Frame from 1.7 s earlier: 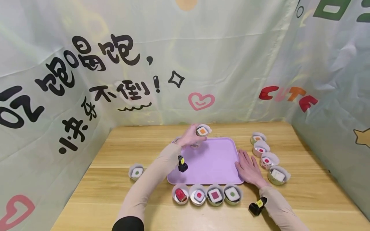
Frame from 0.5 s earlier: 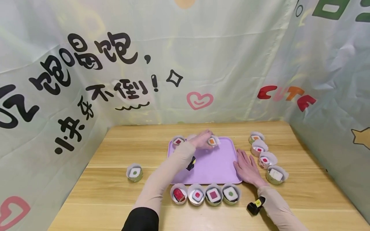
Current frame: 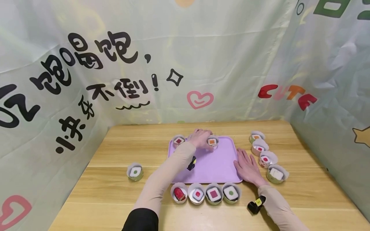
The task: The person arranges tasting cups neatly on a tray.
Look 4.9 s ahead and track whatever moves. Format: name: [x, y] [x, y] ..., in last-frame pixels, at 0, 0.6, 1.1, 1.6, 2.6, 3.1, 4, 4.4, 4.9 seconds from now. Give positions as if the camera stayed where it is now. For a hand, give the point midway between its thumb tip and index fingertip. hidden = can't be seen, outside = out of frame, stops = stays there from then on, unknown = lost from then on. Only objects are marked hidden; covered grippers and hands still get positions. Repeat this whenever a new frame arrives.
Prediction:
left hand: [216, 142] [214, 142] [213, 141] [213, 141] [204, 130] [187, 134] [170, 154] [167, 155] [156, 162]

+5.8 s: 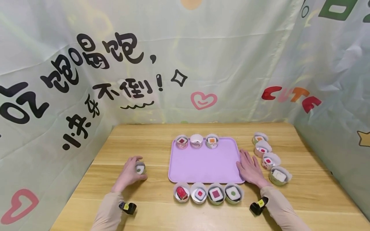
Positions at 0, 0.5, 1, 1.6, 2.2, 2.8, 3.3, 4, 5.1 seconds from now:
green paper cup with green-centered sushi: [140, 169] [138, 170] [138, 168] [138, 164] [144, 159] [155, 153] [165, 150] [179, 146] [199, 136]
left hand: [147, 169] [144, 171] [142, 171] [143, 164] [150, 159] [161, 153] [171, 150] [185, 147] [205, 138]

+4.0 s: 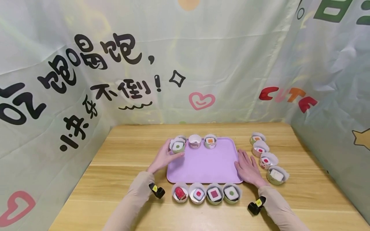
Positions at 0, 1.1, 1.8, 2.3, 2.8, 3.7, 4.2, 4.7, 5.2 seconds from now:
green paper cup with green-centered sushi: [177, 146] [197, 136] [217, 133] [224, 135] [226, 140] stops
left hand: [184, 148] [204, 138] [223, 134] [229, 137] [231, 141] [230, 141] [230, 140] [228, 139] [220, 139]

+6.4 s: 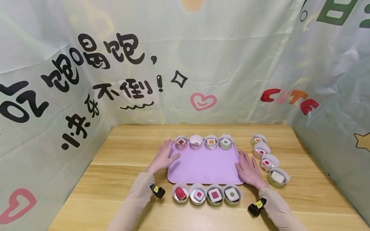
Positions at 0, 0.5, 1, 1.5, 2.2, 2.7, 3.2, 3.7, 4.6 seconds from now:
left hand: [179, 148] [176, 157] [175, 161] [174, 163] stops

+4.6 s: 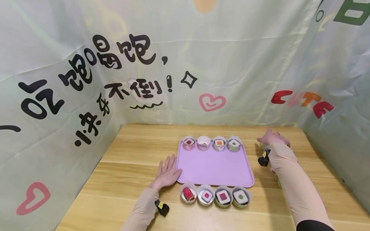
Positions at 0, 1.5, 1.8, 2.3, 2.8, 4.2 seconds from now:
paper cup with orange-centered sushi: hidden [265, 142] [266, 140] [264, 130] [257, 124] [215, 131]
right hand: [268, 136] [269, 140] [268, 140] [265, 133] [257, 125] [213, 132]

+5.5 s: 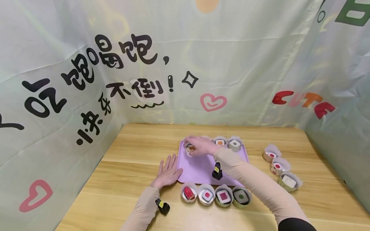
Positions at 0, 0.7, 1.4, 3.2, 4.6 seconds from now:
right hand: [190, 150] [189, 155] [189, 153] [191, 150] [215, 139]

